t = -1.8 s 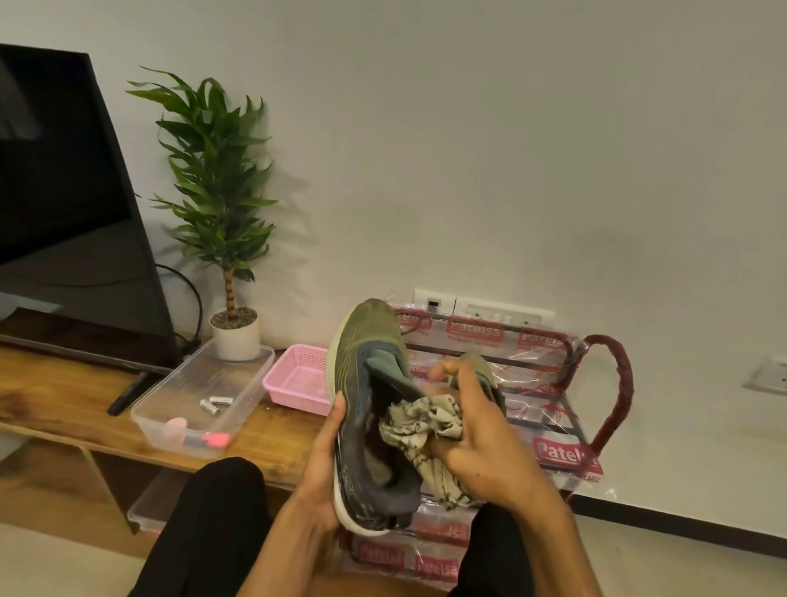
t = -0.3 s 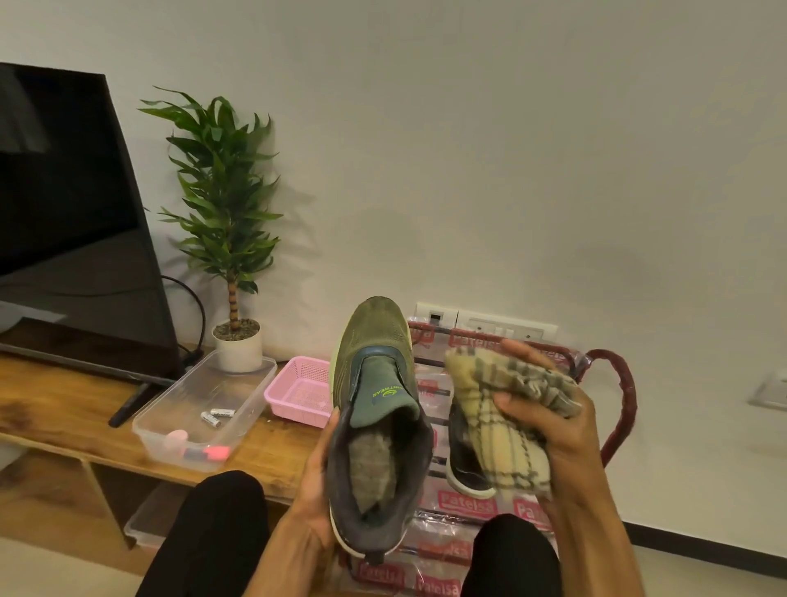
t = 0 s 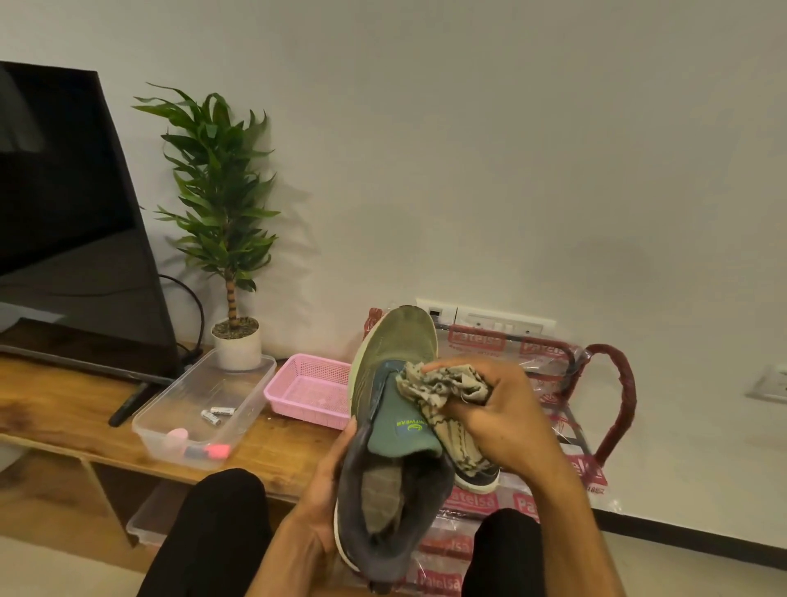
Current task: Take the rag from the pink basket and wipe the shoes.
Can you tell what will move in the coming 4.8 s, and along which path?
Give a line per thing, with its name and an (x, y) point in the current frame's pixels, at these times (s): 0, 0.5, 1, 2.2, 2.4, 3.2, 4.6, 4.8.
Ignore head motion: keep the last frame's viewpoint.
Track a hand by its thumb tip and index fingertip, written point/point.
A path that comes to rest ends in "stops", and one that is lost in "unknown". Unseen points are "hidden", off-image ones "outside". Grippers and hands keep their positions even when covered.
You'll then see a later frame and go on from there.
green and grey sneaker: (391, 443) (401, 440) (384, 419) (380, 400) (372, 398) (366, 408) (345, 380) (335, 381)
beige checked rag: (448, 406) (508, 471) (490, 439) (408, 391) (398, 382) (399, 393) (368, 431) (402, 407)
left hand: (379, 436)/(406, 441) (373, 412)/(417, 415) (367, 393)/(388, 399) (395, 401)/(410, 407) (393, 412)/(410, 410) (371, 405)/(392, 413) (332, 395)/(366, 396) (305, 383)/(346, 379)
right hand: (434, 403)/(419, 370) (485, 461)/(467, 435) (472, 432)/(467, 400) (406, 392)/(403, 360) (401, 389)/(392, 352) (396, 394)/(398, 364) (364, 431)/(359, 405) (399, 422)/(396, 392)

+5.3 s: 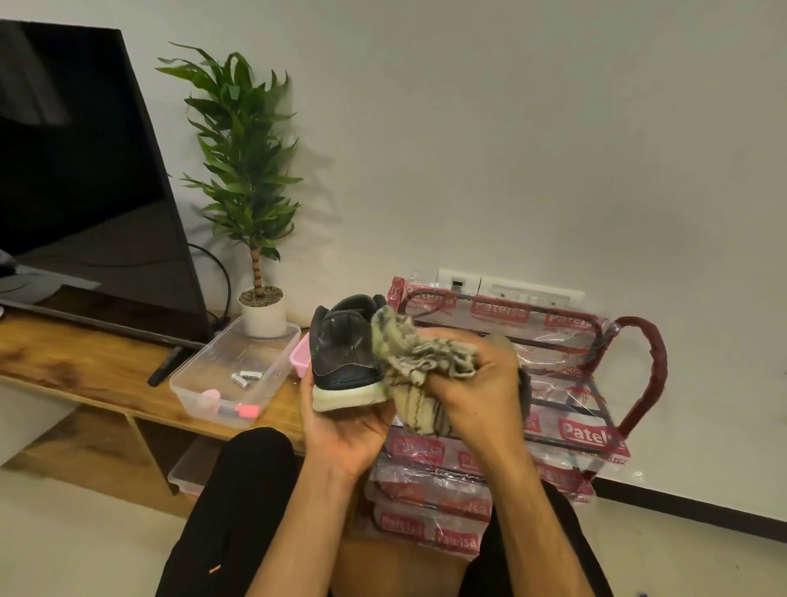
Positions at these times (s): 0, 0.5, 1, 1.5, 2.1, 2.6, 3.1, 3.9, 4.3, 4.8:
green and grey sneaker: (347, 352) (356, 352) (357, 356) (348, 353) (369, 355) (347, 348) (367, 346) (392, 343) (406, 351) (384, 351)
beige checked rag: (418, 367) (371, 383) (387, 356) (377, 362) (442, 322) (390, 355) (414, 333) (406, 317) (412, 308) (398, 341)
left hand: (327, 355)/(370, 349) (331, 363)/(372, 353) (339, 353)/(380, 350) (348, 354)/(382, 354) (389, 365)/(404, 356) (383, 368)/(401, 366) (407, 372)/(401, 358) (440, 410)/(411, 353) (451, 434)/(426, 373) (433, 411)/(405, 356)
right hand: (413, 370)/(414, 337) (378, 386)/(367, 359) (384, 355)/(381, 335) (375, 363)/(374, 338) (435, 325)/(446, 290) (386, 354)/(393, 329) (416, 332)/(416, 317) (406, 317)/(407, 296) (416, 312)/(412, 289) (398, 336)/(397, 321)

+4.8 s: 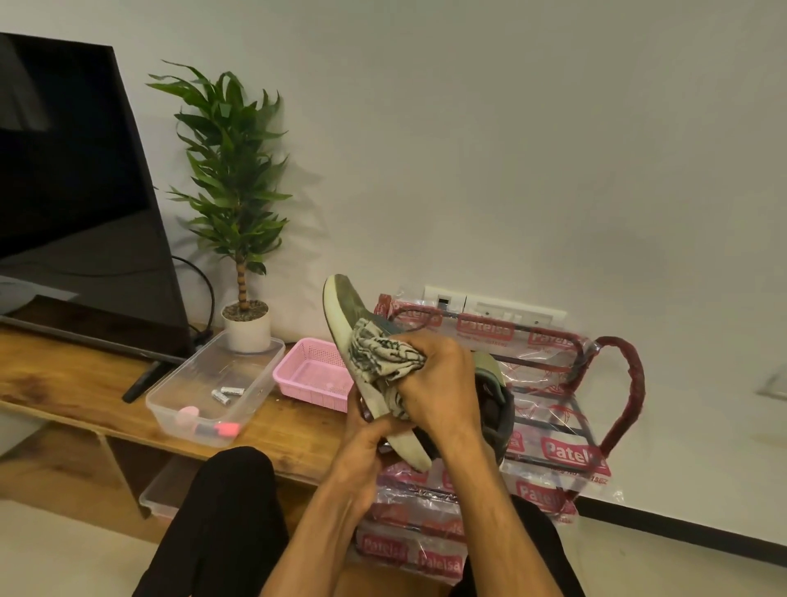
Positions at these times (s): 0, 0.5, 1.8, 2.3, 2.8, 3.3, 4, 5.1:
green and grey sneaker: (369, 369) (352, 364) (341, 361) (345, 369) (340, 365) (353, 367) stops
beige checked rag: (382, 359) (401, 364) (388, 373) (411, 364) (407, 350) (412, 362) (419, 331) (455, 353)
left hand: (416, 431)/(390, 374) (402, 394)/(403, 378) (317, 362)/(376, 361) (319, 371)/(387, 371) (312, 377)/(370, 364) (334, 374)/(380, 362) (347, 371)/(378, 359) (325, 372)/(390, 368)
right hand: (383, 355)/(382, 340) (398, 365)/(400, 336) (387, 367)/(391, 338) (405, 361)/(408, 335) (388, 339)/(403, 323) (397, 347)/(414, 327) (417, 332)/(428, 316) (433, 341)/(448, 321)

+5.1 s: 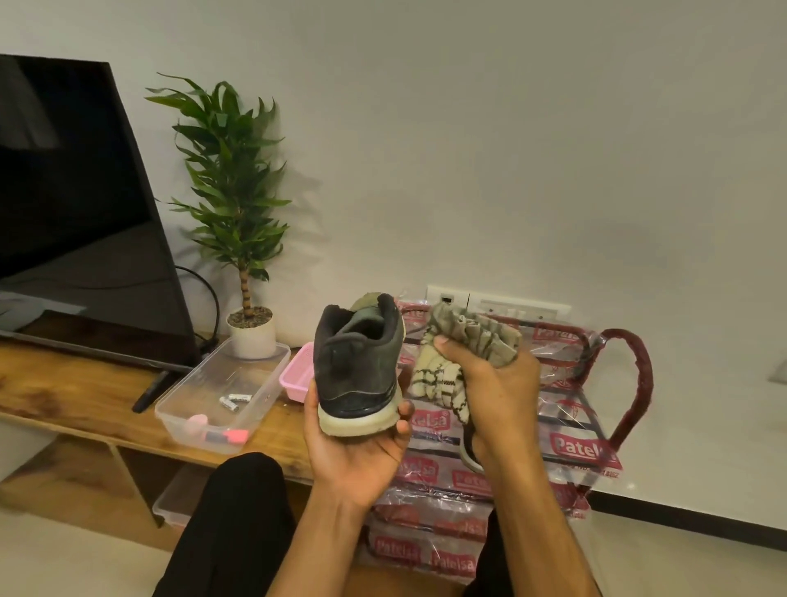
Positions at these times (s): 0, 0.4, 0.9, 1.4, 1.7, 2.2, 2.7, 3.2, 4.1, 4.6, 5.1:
green and grey sneaker: (358, 364) (358, 361) (353, 365) (358, 370) (349, 370) (352, 361) (346, 357) (340, 364) (350, 364) (350, 363) (337, 365)
beige checked rag: (457, 352) (423, 358) (410, 369) (411, 356) (397, 372) (455, 344) (400, 383) (397, 385) (416, 364) (404, 360) (375, 381)
left hand: (330, 376)/(394, 370) (331, 376)/(386, 362) (335, 373)/(380, 358) (335, 379)/(383, 366) (329, 382)/(378, 368) (309, 403)/(380, 365) (321, 379)/(371, 360) (322, 377)/(359, 358) (325, 382)/(378, 377) (337, 395)/(372, 391) (340, 398)/(367, 388)
right hand: (435, 341)/(450, 321) (410, 342)/(425, 331) (400, 354)/(410, 340) (402, 343)/(416, 327) (388, 360)/(400, 346) (436, 331)/(447, 312) (388, 369)/(398, 356) (388, 378)/(396, 365) (397, 354)/(405, 338) (389, 345)/(401, 331) (370, 363)/(382, 346)

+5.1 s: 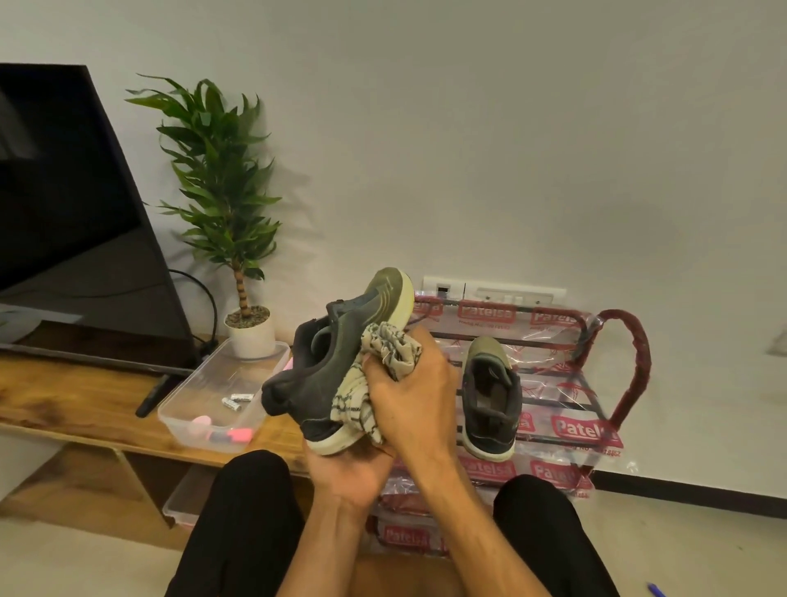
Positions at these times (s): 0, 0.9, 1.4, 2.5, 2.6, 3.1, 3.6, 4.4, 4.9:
green and grey sneaker: (334, 359) (356, 351) (338, 351) (411, 382) (412, 380) (419, 386) (423, 391) (430, 388) (433, 392)
beige checked rag: (373, 373) (421, 326) (382, 379) (474, 422) (474, 429) (463, 438) (454, 442) (452, 448) (513, 402)
left hand: (339, 392)/(365, 381) (342, 387)/(399, 371) (322, 376)/(362, 354) (394, 379)/(423, 393) (399, 375)/(429, 392) (410, 380)/(436, 393) (397, 388)/(398, 403) (429, 386)/(427, 397) (428, 374)/(423, 366)
right hand: (366, 356)/(378, 338) (414, 305)/(432, 301) (365, 357)/(381, 346) (458, 419)/(465, 400) (458, 428)/(470, 407) (445, 434)/(454, 409) (440, 442)/(442, 414) (436, 448)/(441, 430) (495, 396)/(514, 386)

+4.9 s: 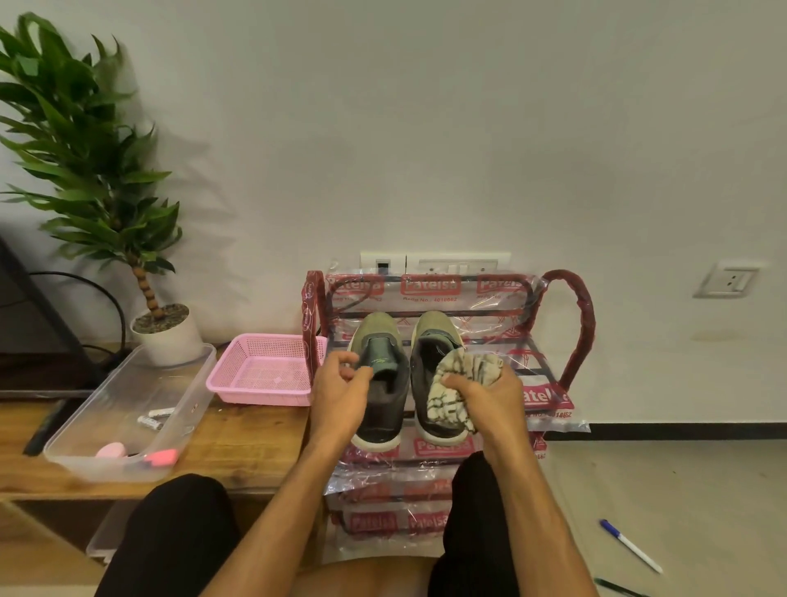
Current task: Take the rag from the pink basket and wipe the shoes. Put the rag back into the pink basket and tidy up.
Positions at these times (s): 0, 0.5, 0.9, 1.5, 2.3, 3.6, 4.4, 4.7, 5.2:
green and grey sneaker: (380, 379) (377, 367) (379, 368) (375, 363) (382, 375) stops
beige checked rag: (460, 384) (452, 383) (469, 384) (442, 367) (236, 374) (268, 374) (270, 373) (265, 373) (250, 373)
left hand: (367, 365)/(361, 357) (428, 424)/(423, 370) (438, 415)/(433, 376) (407, 386)/(402, 360) (211, 403)/(211, 386) (244, 396)/(241, 381) (253, 394)/(242, 381) (252, 404)/(242, 379) (242, 395)/(246, 374)
right hand: (441, 381)/(460, 366) (431, 378)/(454, 360) (454, 384)/(470, 366) (431, 364)/(445, 345) (220, 365)/(240, 350) (279, 368)/(281, 374) (277, 380)/(276, 368) (267, 382)/(274, 370) (252, 381)/(249, 364)

